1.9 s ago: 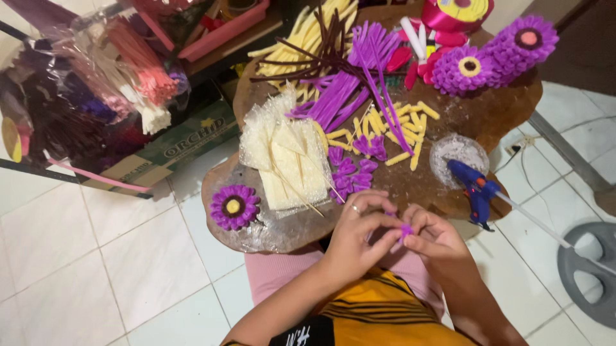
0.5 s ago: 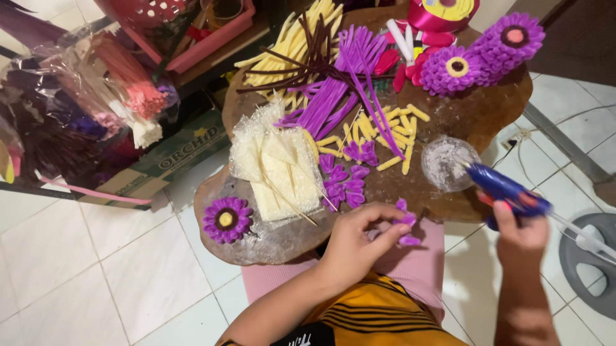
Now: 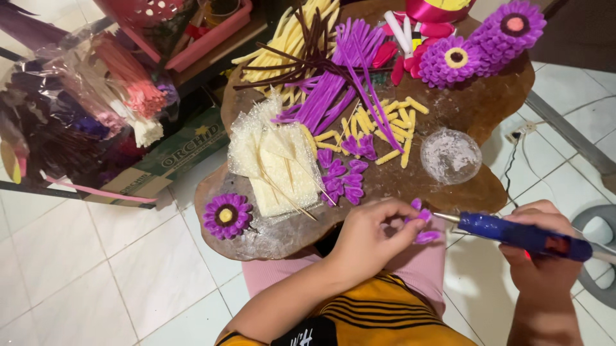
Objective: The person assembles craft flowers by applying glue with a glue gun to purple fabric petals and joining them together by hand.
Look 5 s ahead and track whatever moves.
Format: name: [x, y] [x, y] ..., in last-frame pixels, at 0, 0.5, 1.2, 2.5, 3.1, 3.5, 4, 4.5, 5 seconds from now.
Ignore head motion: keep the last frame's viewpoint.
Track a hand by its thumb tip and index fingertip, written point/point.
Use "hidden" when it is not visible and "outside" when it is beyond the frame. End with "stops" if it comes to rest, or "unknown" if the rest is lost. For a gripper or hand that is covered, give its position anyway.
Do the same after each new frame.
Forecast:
blue hot glue gun: [525, 236] [521, 229] [524, 229] [525, 230] [524, 229] [528, 228] [519, 226] [492, 170] [472, 168]
small folded purple petal piece: [424, 219] [436, 213] [441, 212] [443, 208] [437, 205] [439, 209] [437, 211] [423, 205] [410, 206]
left hand: [421, 224]/[423, 222] [434, 217]/[431, 217] [441, 216]/[435, 217] [436, 222]/[440, 217] [440, 211]/[441, 215] [441, 215]/[431, 209] [438, 214]/[431, 211] [420, 211]/[419, 205] [408, 211]/[407, 205]
right hand: [504, 241]/[517, 221] [499, 234]/[512, 218] [502, 236]/[518, 221] [502, 239]/[517, 223] [503, 237]/[518, 224] [502, 234]/[519, 222] [496, 235]/[514, 216] [481, 176]/[489, 179] [458, 188]/[476, 176]

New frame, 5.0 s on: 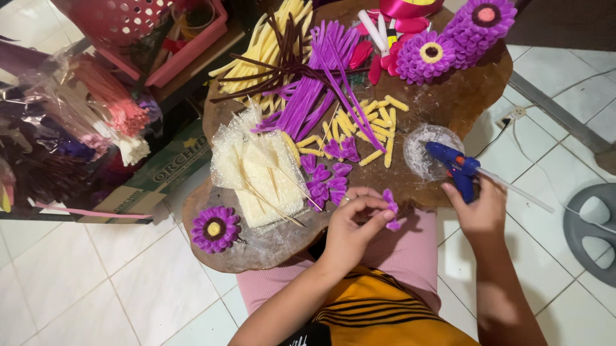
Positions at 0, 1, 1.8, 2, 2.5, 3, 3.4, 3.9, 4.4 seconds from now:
small folded purple petal piece: [392, 209] [402, 223] [400, 227] [400, 227] [398, 229] [402, 236] [400, 232] stops
left hand: [390, 214]/[389, 208] [396, 228]/[397, 225] [405, 240]/[398, 227] [408, 239]/[401, 228] [397, 239]/[396, 231] [402, 248]/[400, 237] [397, 240]/[395, 231] stops
right hand: [443, 185]/[462, 171] [408, 231]/[416, 230] [408, 232]/[418, 221] [409, 234]/[418, 222] [402, 245]/[408, 212] [412, 233]/[409, 226] [406, 244]/[406, 225] [400, 242]/[406, 228] [399, 239]/[405, 229]

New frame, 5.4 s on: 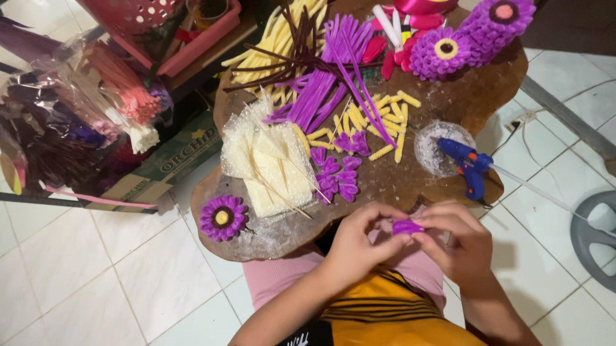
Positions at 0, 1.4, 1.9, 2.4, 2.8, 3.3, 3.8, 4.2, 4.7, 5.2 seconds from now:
small folded purple petal piece: [406, 227] [403, 242] [398, 243] [396, 246] [393, 239] [416, 227] [393, 202] [393, 212] [398, 211] [397, 228]
left hand: [409, 240]/[404, 220] [407, 240]/[412, 238] [404, 234]/[405, 234] [406, 237]/[405, 234] [406, 226]/[405, 228] [410, 228]/[414, 211] [394, 211]/[393, 209] [393, 222]/[383, 225] [394, 224]/[388, 220] [387, 229]/[385, 240]
right hand: [410, 234]/[416, 223] [411, 242]/[417, 228] [408, 243]/[412, 232] [409, 242]/[411, 234] [404, 232]/[406, 228] [415, 220]/[400, 201] [395, 215]/[389, 215] [400, 223]/[400, 194] [400, 208]/[398, 207] [405, 223]/[396, 216]

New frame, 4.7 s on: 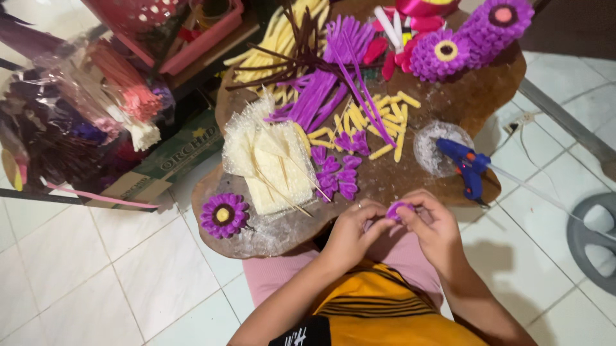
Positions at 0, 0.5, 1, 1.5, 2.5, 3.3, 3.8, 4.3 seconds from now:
small folded purple petal piece: [398, 210] [397, 227] [399, 228] [395, 217] [392, 216] [390, 208] stops
left hand: [394, 223]/[388, 219] [387, 228]/[385, 239] [390, 230]/[385, 242] [387, 221]/[389, 232] [394, 227]/[384, 231] [384, 217]/[380, 231] [385, 217]/[386, 229] [387, 220]/[388, 230]
right hand: [401, 207]/[399, 207] [405, 222]/[396, 216] [401, 219]/[397, 219] [397, 228]/[400, 216] [396, 217]/[398, 208] [407, 202]/[403, 198] [390, 216]/[402, 209] [406, 208]/[398, 208]

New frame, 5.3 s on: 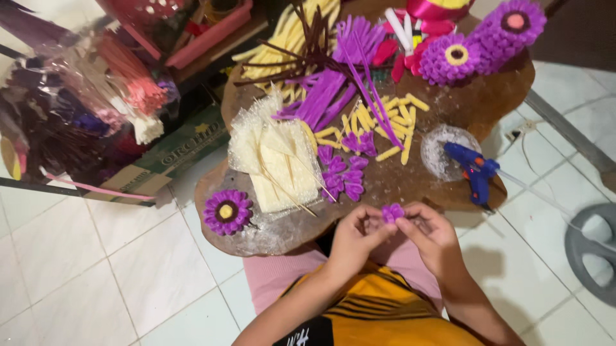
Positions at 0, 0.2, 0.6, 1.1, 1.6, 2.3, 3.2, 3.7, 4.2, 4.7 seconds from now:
small folded purple petal piece: [392, 212] [393, 212] [382, 214] [369, 212] [365, 144] [360, 152] stops
long purple pipe cleaner: [373, 96] [373, 96] [373, 96] [373, 96] [373, 96] [373, 96] [373, 96] [373, 96] [371, 91] [372, 108]
left hand: [396, 228]/[385, 216] [392, 224]/[384, 219] [382, 224]/[372, 224] [371, 220]/[363, 221] [363, 204]/[364, 192] [359, 210]/[366, 208] [378, 227]/[385, 228] [373, 226]/[379, 228] [370, 225]/[376, 228] [360, 206]/[369, 194]
right hand: [398, 220]/[399, 216] [396, 223]/[398, 218] [391, 222]/[390, 220] [377, 222]/[379, 218] [375, 155]/[377, 148] [400, 135]/[403, 127] [384, 176]/[368, 158] [375, 164]/[361, 151] [387, 138]/[393, 133] [399, 160]/[395, 163]

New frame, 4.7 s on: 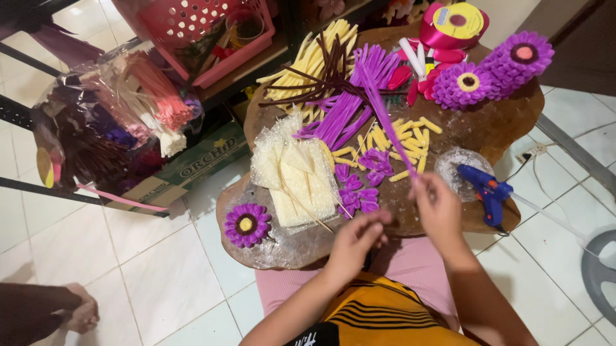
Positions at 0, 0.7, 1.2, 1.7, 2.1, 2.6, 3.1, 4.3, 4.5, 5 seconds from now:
long purple pipe cleaner: [390, 132] [356, 267] [380, 259] [391, 279] [385, 279] [384, 270] [395, 266] [409, 249] [411, 250] [419, 245]
left hand: [379, 226]/[387, 214] [303, 244]/[319, 236] [389, 287]/[391, 279] [389, 284]/[384, 280] [392, 287]/[387, 278] [397, 276]/[394, 260] [404, 240]/[410, 259] [418, 254]/[420, 252] [410, 264]/[415, 250] [408, 253]/[416, 251]
right hand: [416, 182]/[412, 185] [425, 280]/[414, 267] [405, 270]/[393, 255] [396, 284]/[386, 275] [396, 281]/[388, 276] [405, 264]/[400, 261] [407, 238]/[402, 238] [429, 241]/[425, 240] [429, 238]/[427, 237] [431, 234]/[430, 234]

